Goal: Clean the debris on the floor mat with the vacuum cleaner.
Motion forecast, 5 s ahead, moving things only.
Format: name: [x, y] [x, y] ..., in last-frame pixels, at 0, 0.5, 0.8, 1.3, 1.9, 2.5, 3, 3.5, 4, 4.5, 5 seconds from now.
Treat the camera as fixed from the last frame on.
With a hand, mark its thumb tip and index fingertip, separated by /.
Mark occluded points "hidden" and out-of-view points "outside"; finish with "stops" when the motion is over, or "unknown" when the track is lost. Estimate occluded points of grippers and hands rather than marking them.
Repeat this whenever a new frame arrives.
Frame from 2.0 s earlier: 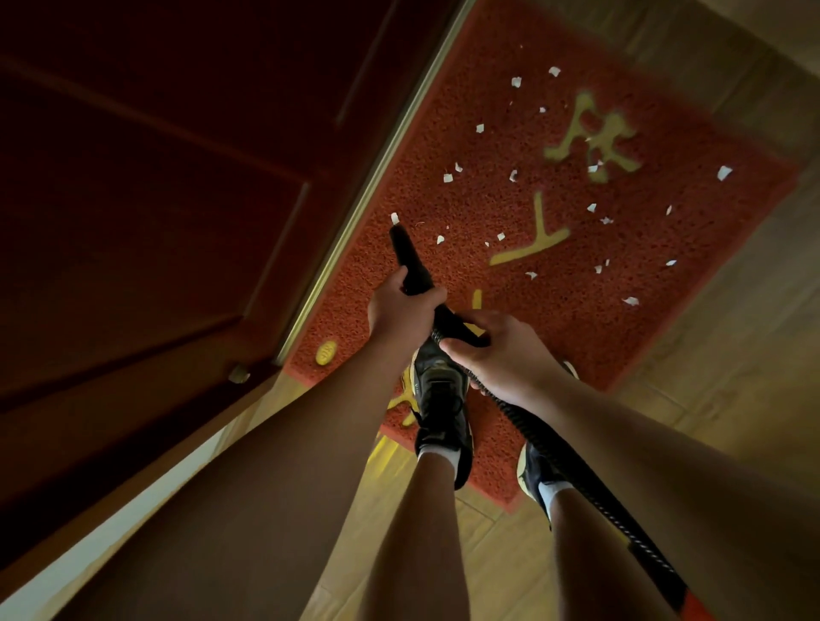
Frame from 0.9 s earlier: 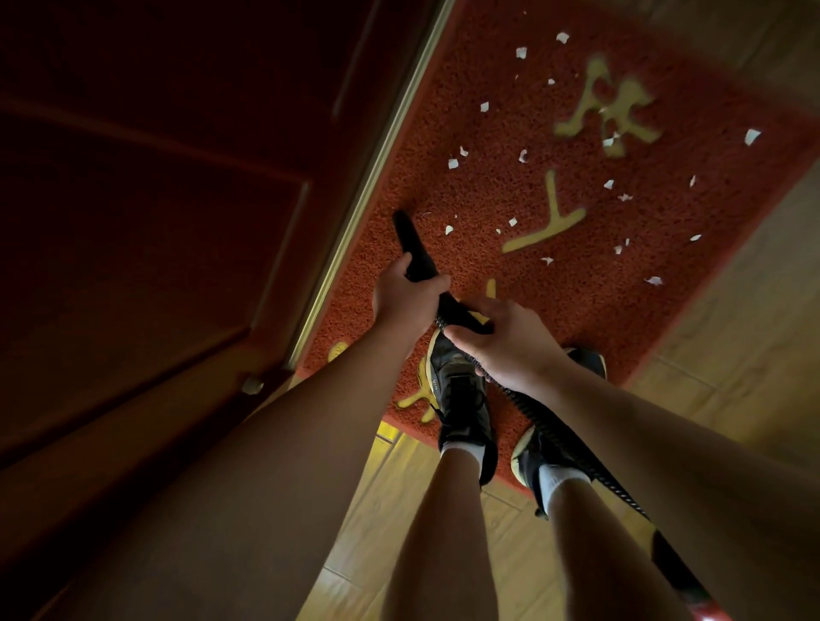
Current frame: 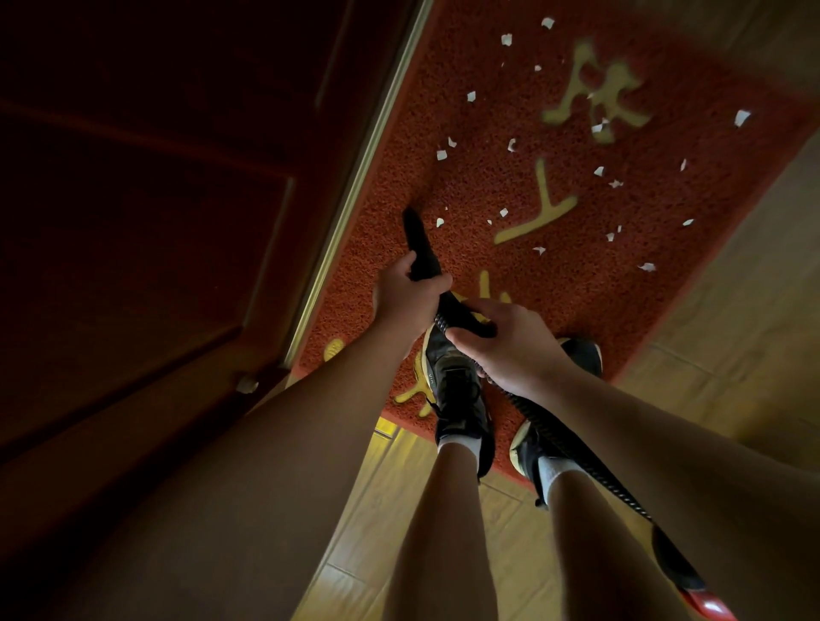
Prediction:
black vacuum hose with nozzle: [450, 306] [466, 321] [480, 322] [485, 319] [490, 302] [530, 319] [542, 319] [544, 324] [562, 312] [570, 338] [591, 355]
left hand: [455, 274]/[422, 253] [470, 291]/[434, 267] [487, 289]/[454, 267] [493, 287]/[461, 266] [499, 272]/[465, 252] [535, 287]/[495, 260] [543, 286]/[503, 262] [545, 289]/[506, 264] [563, 277]/[522, 249] [572, 305]/[535, 275] [594, 321]/[555, 290]
right hand: [450, 327]/[446, 311] [469, 344]/[464, 315] [485, 343]/[479, 330] [491, 341]/[489, 335] [495, 324]/[493, 315] [542, 341]/[533, 328] [555, 340]/[546, 320] [559, 345]/[550, 325] [576, 334]/[566, 317] [585, 363]/[577, 362] [605, 381]/[603, 386]

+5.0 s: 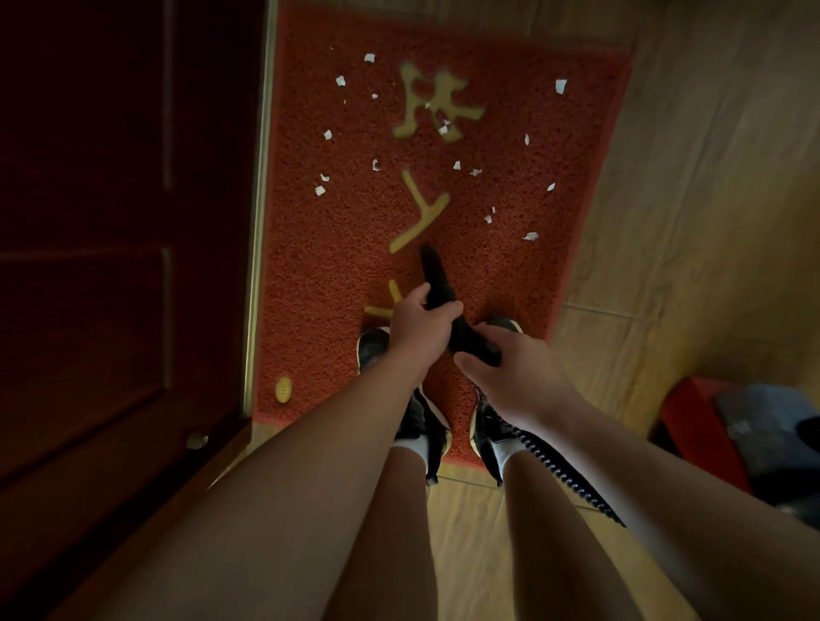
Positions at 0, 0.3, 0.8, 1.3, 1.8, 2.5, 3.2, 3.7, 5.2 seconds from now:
black vacuum hose with nozzle: [459, 330] [476, 330] [510, 332] [540, 336] [555, 336] [518, 320] [511, 302] [518, 287] [582, 259]
left hand: [459, 299]/[431, 281] [480, 299]/[450, 279] [519, 304]/[496, 286] [539, 309]/[535, 294] [557, 308]/[555, 290] [517, 292]/[516, 279] [515, 274]/[506, 257] [523, 260]/[506, 238] [584, 235]/[556, 214]
right hand: [459, 350]/[461, 355] [476, 349]/[476, 351] [511, 357]/[510, 363] [543, 356]/[538, 356] [559, 356]/[555, 352] [520, 342]/[519, 342] [512, 322]/[509, 317] [524, 305]/[520, 292] [597, 273]/[591, 257]

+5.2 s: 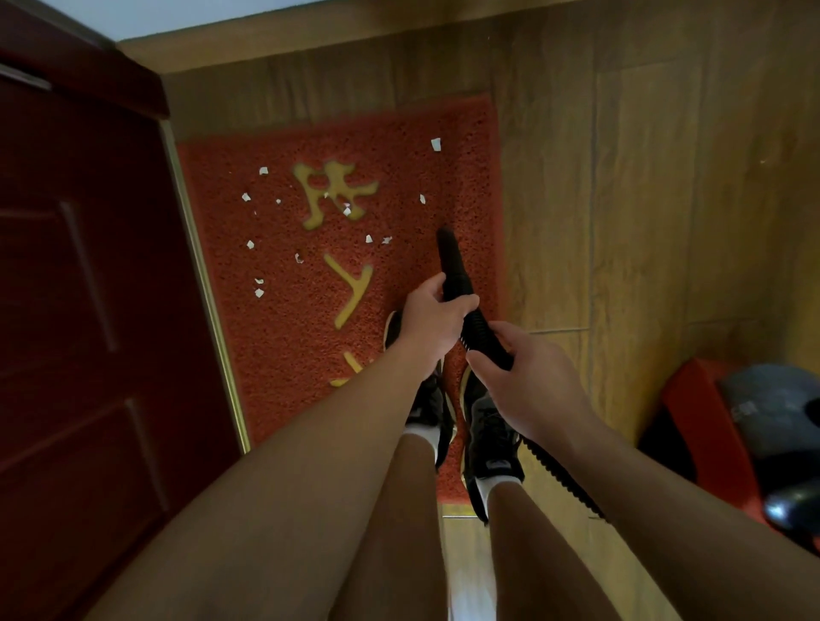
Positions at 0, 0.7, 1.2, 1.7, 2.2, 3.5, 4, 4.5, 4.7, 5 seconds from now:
black vacuum hose with nozzle: [473, 324] [448, 290] [451, 263] [458, 243] [458, 231] [446, 267] [420, 305] [403, 316] [392, 318] [385, 317]
left hand: [474, 296]/[452, 275] [452, 261]/[424, 241] [455, 234]/[429, 214] [467, 213]/[446, 201] [466, 201]/[442, 190] [448, 237]/[419, 219] [419, 276]/[389, 260] [404, 286]/[379, 271] [393, 291]/[369, 276] [386, 288]/[362, 274]
right hand: [474, 347]/[471, 328] [446, 309]/[446, 292] [449, 280]/[448, 273] [457, 255]/[459, 250] [457, 241]/[457, 233] [444, 280]/[443, 276] [416, 322]/[414, 316] [400, 333]/[398, 322] [389, 334]/[386, 323] [378, 334]/[380, 320]

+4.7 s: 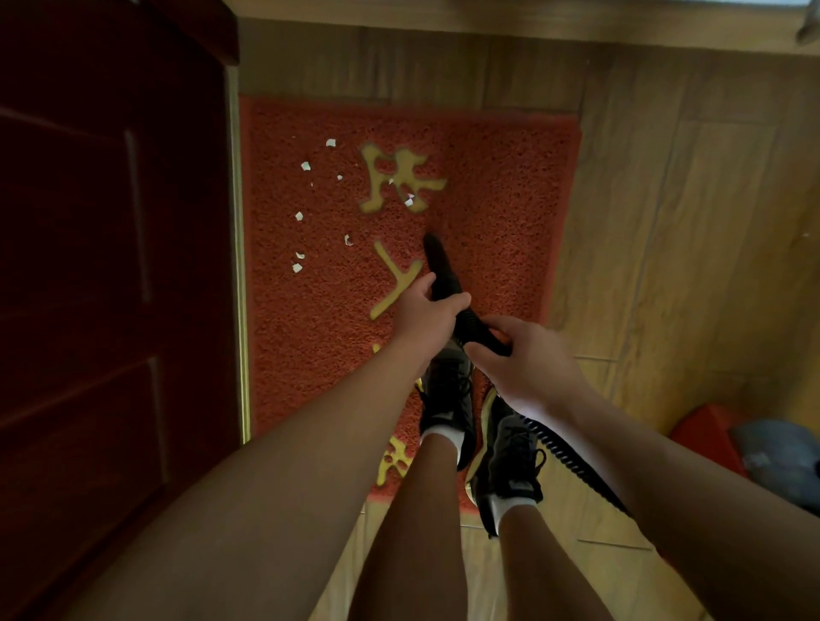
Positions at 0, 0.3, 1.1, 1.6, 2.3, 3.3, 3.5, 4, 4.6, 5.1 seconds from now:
black vacuum hose with nozzle: [466, 321] [459, 318] [443, 292] [431, 274] [421, 283] [386, 318] [379, 320] [366, 318] [354, 330] [363, 323]
left hand: [468, 294]/[435, 273] [462, 290]/[429, 270] [446, 263]/[412, 243] [434, 247]/[400, 227] [424, 250]/[390, 236] [383, 290]/[350, 277] [377, 291]/[343, 279] [365, 291]/[334, 279] [351, 304]/[321, 292] [361, 293]/[331, 281]
right hand: [474, 338]/[467, 325] [462, 336]/[460, 322] [446, 306]/[445, 290] [435, 288]/[432, 275] [425, 296]/[424, 281] [383, 335]/[384, 327] [379, 339]/[379, 334] [366, 337]/[370, 336] [349, 348]/[351, 342] [360, 340]/[362, 339]

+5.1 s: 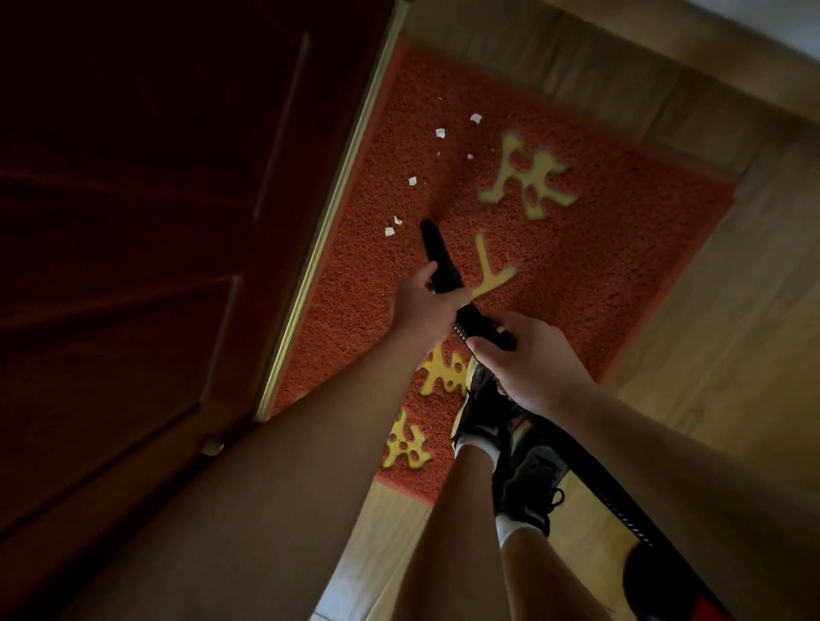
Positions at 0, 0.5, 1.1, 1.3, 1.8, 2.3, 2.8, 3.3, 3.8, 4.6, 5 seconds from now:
black vacuum hose with nozzle: [468, 318] [466, 306] [460, 327] [453, 319] [445, 309] [444, 316] [427, 313] [425, 309] [440, 293] [457, 271] [469, 264]
left hand: [472, 286]/[436, 261] [471, 277]/[436, 253] [462, 297]/[429, 273] [453, 289]/[419, 266] [445, 281]/[410, 259] [447, 286]/[414, 266] [428, 286]/[393, 266] [427, 280]/[397, 260] [441, 264]/[410, 243] [458, 243]/[426, 221] [470, 234]/[438, 212]
right hand: [471, 337]/[469, 335] [467, 322]/[467, 316] [463, 345]/[466, 346] [453, 335]/[455, 335] [445, 326]/[448, 324] [446, 331]/[446, 322] [427, 330]/[428, 329] [423, 325]/[427, 327] [441, 310]/[443, 310] [460, 286]/[461, 279] [472, 278]/[473, 273]

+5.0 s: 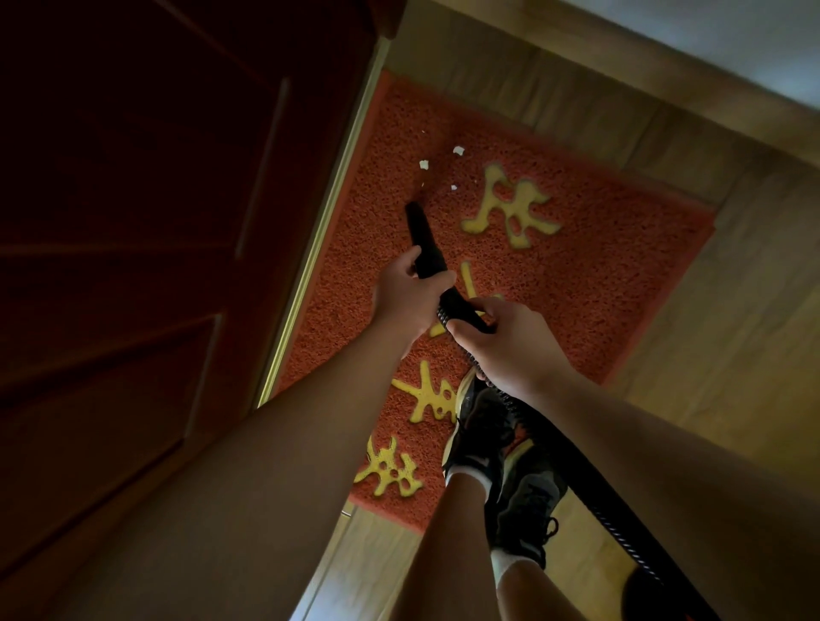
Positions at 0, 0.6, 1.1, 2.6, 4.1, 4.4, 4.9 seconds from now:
black vacuum hose with nozzle: [451, 301] [459, 283] [462, 269] [459, 232] [457, 226] [454, 239] [456, 220]
left hand: [452, 270]/[421, 246] [461, 253]/[430, 225] [464, 241]/[437, 217] [462, 202]/[435, 178] [463, 195]/[440, 179] [456, 208]/[433, 188] [458, 190]/[432, 164]
right hand: [453, 318]/[454, 312] [462, 301]/[461, 289] [465, 286]/[464, 278] [461, 242]/[460, 244] [459, 237]/[459, 237] [458, 250]/[458, 252] [459, 230]/[459, 235]

